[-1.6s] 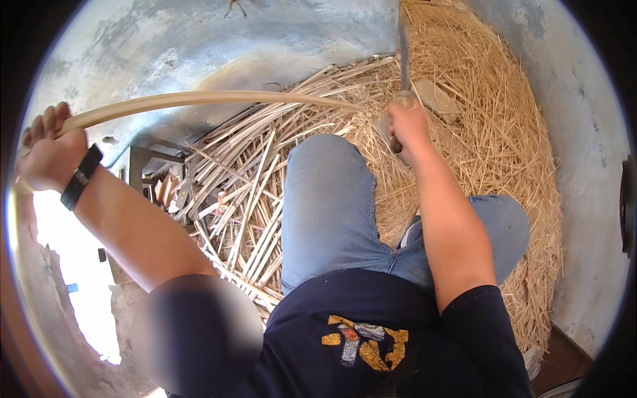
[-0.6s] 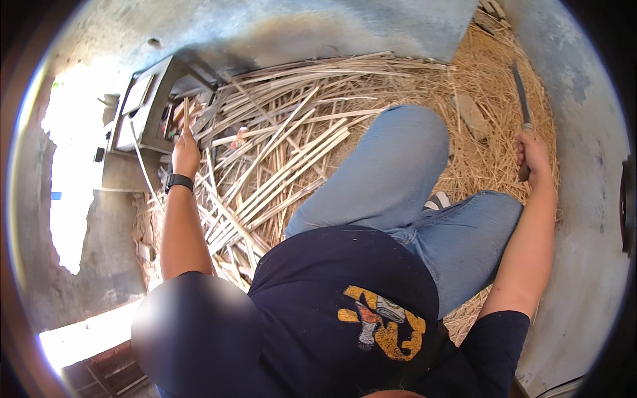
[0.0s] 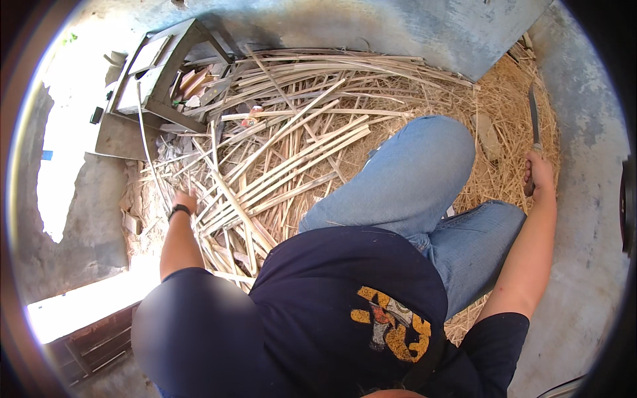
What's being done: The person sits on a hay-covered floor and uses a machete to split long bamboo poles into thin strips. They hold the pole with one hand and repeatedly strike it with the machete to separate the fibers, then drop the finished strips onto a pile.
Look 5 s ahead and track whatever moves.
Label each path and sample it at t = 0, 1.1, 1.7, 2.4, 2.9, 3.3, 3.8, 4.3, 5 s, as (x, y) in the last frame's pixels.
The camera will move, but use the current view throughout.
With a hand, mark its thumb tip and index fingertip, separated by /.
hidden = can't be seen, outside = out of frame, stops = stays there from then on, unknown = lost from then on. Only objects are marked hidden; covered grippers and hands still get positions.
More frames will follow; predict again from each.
machete with wooden handle: (535, 131) (523, 186) (512, 176) (551, 168) (493, 280) (475, 288) (470, 296) (528, 287) (549, 153)
left hand: (193, 191)/(182, 196) (278, 171)/(270, 180) (274, 159)/(274, 166) (265, 159)/(265, 161) (274, 141)/(272, 142) (296, 122)/(295, 123) (290, 142)/(283, 150) (294, 151)/(284, 149) (305, 169)/(294, 155)
right hand: (526, 150)/(528, 158) (512, 198)/(511, 208) (505, 189)/(506, 200) (540, 177)/(534, 182) (484, 281)/(478, 286) (464, 289)/(460, 297) (459, 296)/(457, 304) (513, 294)/(503, 300) (542, 168)/(539, 177)

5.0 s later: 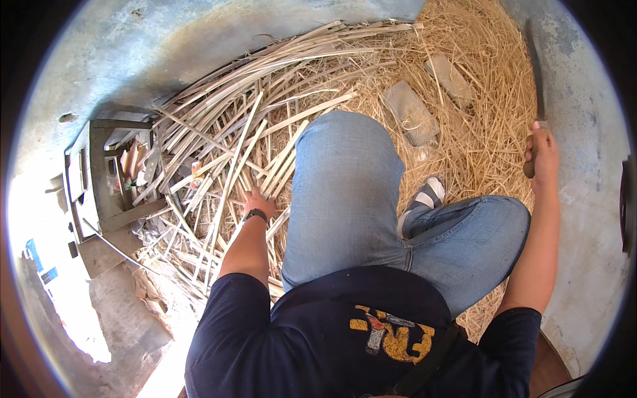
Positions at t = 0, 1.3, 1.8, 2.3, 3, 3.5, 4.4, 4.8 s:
machete with wooden handle: (540, 99) (573, 90) (563, 115) (578, 116) (573, 113) (571, 111) (543, 73) (555, 78)
long bamboo strip: hidden (164, 156) hidden hidden outside outside (459, 25) (426, 24)
left hand: (273, 199)/(256, 189) (156, 145)/(161, 140) unknown
right hand: (535, 121)/(532, 131) (558, 103)/(549, 113) (548, 122)/(540, 126) (564, 120)/(554, 123) (561, 116)/(551, 120) (558, 116)/(548, 119) (531, 103)/(526, 93) (539, 109)/(527, 98)

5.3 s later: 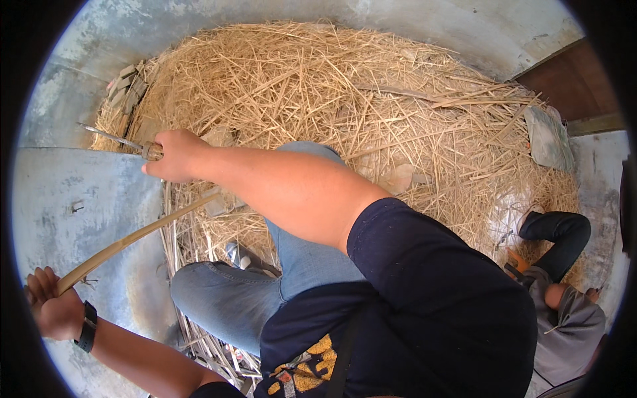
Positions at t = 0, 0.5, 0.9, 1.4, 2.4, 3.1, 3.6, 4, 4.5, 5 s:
machete with wooden handle: (127, 143) (114, 154) (105, 175) (86, 178) (229, 20) (112, 203) (136, 263) (129, 253) (116, 175) (115, 182)
long bamboo strip: (124, 242) (122, 238) (111, 234) (90, 212) (145, 120) (113, 198) (119, 201) (119, 197) (125, 219) (131, 220)
right hand: (150, 172)/(163, 156) (147, 192)/(156, 169) (139, 225)/(137, 200) (133, 212)/(130, 189) (198, 49)/(209, 57) (160, 189)/(155, 178) (171, 220)/(161, 214) (169, 222)/(162, 213) (170, 174)/(166, 162) (162, 182)/(160, 171)

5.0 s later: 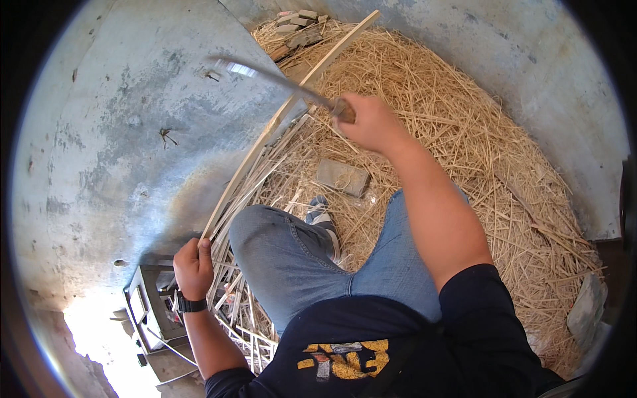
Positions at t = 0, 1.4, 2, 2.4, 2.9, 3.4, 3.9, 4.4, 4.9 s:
machete with wooden handle: (294, 88) (296, 86) (289, 87) (327, 89) (277, 120) (281, 98) (266, 153) (262, 153) (259, 144)
long bamboo strip: (271, 127) (268, 129) (267, 133) (261, 130) (264, 126) (268, 128) (276, 136) (284, 133) (275, 125)
left hand: (206, 237)/(203, 253) (202, 249)/(197, 265) (188, 255)/(184, 260) (187, 257)/(187, 265) (194, 249)/(194, 262) (198, 250)/(199, 262) (202, 248)/(199, 256) (203, 244)/(199, 250) (202, 245)/(203, 261)
right hand: (338, 125)/(341, 115) (350, 121)/(353, 112) (334, 129)/(336, 118) (336, 122)/(339, 115) (332, 146)/(329, 136) (333, 135)/(333, 122) (336, 152)/(329, 140) (333, 151)/(326, 141) (332, 148)/(325, 136)

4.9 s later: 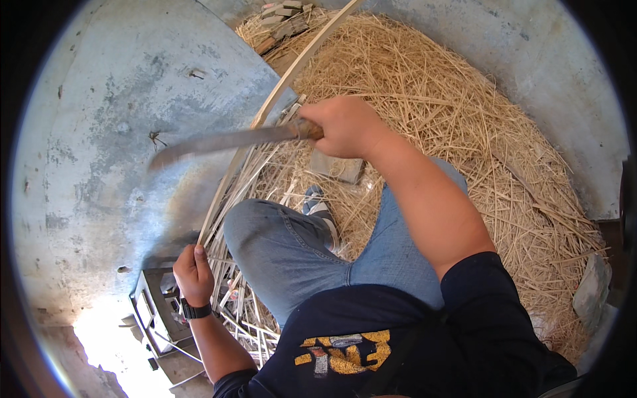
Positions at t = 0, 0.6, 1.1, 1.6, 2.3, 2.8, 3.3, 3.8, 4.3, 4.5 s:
machete with wooden handle: (244, 138) (241, 161) (253, 96) (264, 83) (275, 65) (280, 72) (266, 78) (239, 149) (248, 107) (238, 145)
long bamboo strip: (261, 117) (256, 116) (246, 112) (251, 114) (251, 132) (248, 137) (242, 131) (261, 126) (275, 120) (271, 96)
left hand: (197, 245)/(199, 260) (203, 244)/(207, 257) (211, 249)/(207, 258) (210, 252)/(207, 258) (203, 270)/(197, 280) (202, 270)/(193, 277) (208, 269)/(198, 277) (217, 264)/(206, 264) (208, 252)/(199, 255) (207, 218)/(200, 221)
right hand: (319, 136)/(311, 124) (309, 146)/(305, 139) (320, 123)/(318, 112) (326, 112)/(326, 102) (331, 101)/(333, 91) (327, 110)/(330, 100) (310, 114)/(322, 106) (302, 148)/(307, 136) (312, 130)/(318, 118) (305, 149)/(308, 136)

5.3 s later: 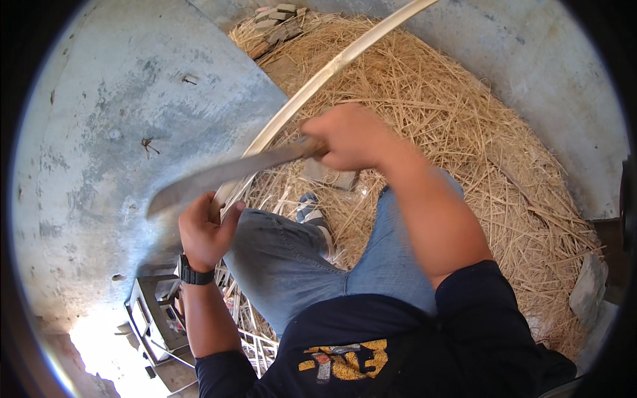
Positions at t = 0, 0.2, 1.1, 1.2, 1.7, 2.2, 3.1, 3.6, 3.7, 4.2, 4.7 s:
machete with wooden handle: (244, 167) (266, 77) (303, 49) (299, 61) (279, 65) (292, 54) (262, 91) (293, 55) (276, 78) (287, 72) (292, 68)
long bamboo strip: (309, 90) (259, 85) (266, 105) (262, 116) (257, 125) (250, 127) (244, 132) (244, 141) (243, 139) (243, 140) (251, 149)
left hand: (239, 205)/(218, 206) (223, 206)/(206, 212) (213, 239)/(198, 247) (214, 241)/(201, 248) (213, 260)/(200, 263) (208, 260)/(197, 264) (203, 260)/(196, 266) (196, 262)/(187, 266) (198, 262)/(188, 266) (200, 264)/(195, 272) (204, 267)/(197, 281)
right hand: (317, 151)/(317, 143) (322, 121)/(325, 116) (327, 103)/(334, 96) (323, 105)/(331, 98) (326, 109)/(334, 103) (337, 103)/(337, 94) (316, 121)/(325, 109) (329, 101)/(339, 92) (320, 114)/(328, 105) (320, 113)/(326, 105) (326, 111)/(333, 103)

